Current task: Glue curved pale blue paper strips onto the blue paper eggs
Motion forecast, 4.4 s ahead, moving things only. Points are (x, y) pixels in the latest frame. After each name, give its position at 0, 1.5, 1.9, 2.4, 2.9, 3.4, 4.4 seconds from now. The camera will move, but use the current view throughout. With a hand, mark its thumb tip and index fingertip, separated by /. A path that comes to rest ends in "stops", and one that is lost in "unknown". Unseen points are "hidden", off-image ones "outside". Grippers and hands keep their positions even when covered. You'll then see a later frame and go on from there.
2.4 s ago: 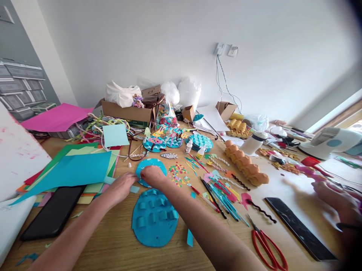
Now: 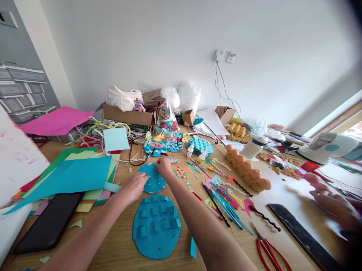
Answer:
left hand: (143, 183)/(148, 181) (155, 171)/(156, 167) (159, 182)/(164, 181) (151, 203)/(153, 194) (146, 204)/(148, 197) (141, 202)/(144, 197) (127, 216)/(129, 211)
right hand: (153, 164)/(155, 162) (169, 170)/(166, 171) (205, 185)/(201, 186) (239, 195)/(235, 196) (238, 205)/(233, 204) (243, 212)/(236, 210) (218, 187)/(211, 183)

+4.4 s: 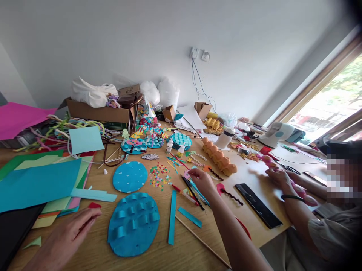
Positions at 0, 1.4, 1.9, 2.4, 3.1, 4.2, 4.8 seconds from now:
long blue paper strip: (172, 217) (172, 217) (172, 217) (172, 217) (172, 219) (141, 241) (136, 241)
right hand: (193, 177)/(187, 174) (219, 190)/(222, 183) (221, 182)/(221, 178) (176, 187)/(172, 184) (178, 200)/(168, 199) (161, 242)/(154, 237) (164, 230)/(160, 236)

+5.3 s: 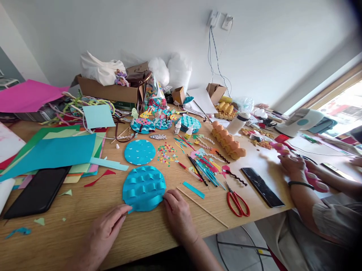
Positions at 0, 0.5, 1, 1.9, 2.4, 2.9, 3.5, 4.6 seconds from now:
long blue paper strip: (146, 201) (146, 200) (176, 186) (194, 179) stops
glue bottle with yellow label: (188, 133) (188, 133) (188, 133) (188, 133) (189, 133) (186, 151) (149, 200) (159, 199)
left hand: (127, 216)/(133, 210) (128, 214)/(134, 207) (146, 208)/(149, 214) unknown
right hand: (166, 199)/(159, 202) (163, 199)/(158, 203) (197, 183)/(193, 186) (188, 139)/(191, 138) (185, 134)/(188, 133) (177, 160)/(177, 155) (151, 217)/(147, 205) (157, 205)/(162, 189)

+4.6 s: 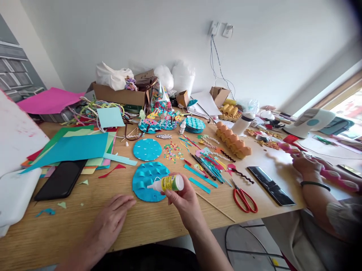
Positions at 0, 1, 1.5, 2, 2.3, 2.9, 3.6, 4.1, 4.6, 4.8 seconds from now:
glue bottle with yellow label: (167, 184) (148, 185) (150, 184) (151, 184) (150, 183) (147, 185) (142, 187) stops
right hand: (165, 189)/(170, 178) (144, 190)/(150, 187) (145, 189)/(150, 181) (146, 189)/(150, 183) (148, 188)/(150, 179) (145, 188)/(150, 182) (139, 190)/(145, 185) (139, 188)/(145, 187) (139, 188)/(146, 190) (139, 188)/(147, 191)

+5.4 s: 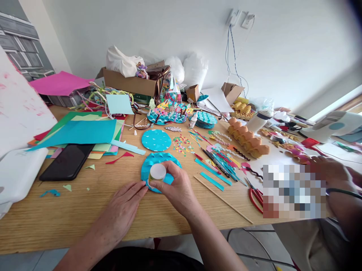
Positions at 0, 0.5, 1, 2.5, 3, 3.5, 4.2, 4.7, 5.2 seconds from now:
right hand: (150, 179)/(156, 176) (150, 182)/(153, 171) (150, 181)/(155, 176) (150, 176)/(159, 179) (150, 180)/(159, 182) (152, 181)/(159, 174) (150, 182)/(155, 172) (149, 184)/(153, 175) (150, 180)/(156, 178)

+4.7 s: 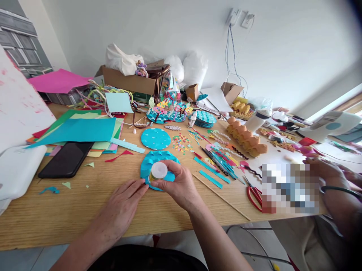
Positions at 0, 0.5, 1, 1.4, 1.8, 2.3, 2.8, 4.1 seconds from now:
glue bottle with yellow label: (158, 172) (158, 172) (158, 172) (157, 172) (159, 171) (157, 173) (174, 171) (176, 175)
right hand: (148, 181)/(153, 173) (150, 178)/(156, 175) (149, 176)/(158, 177) (149, 176)/(158, 176) (149, 179)/(157, 175) (148, 180)/(156, 175) (164, 180)/(171, 171) (167, 180)/(173, 175)

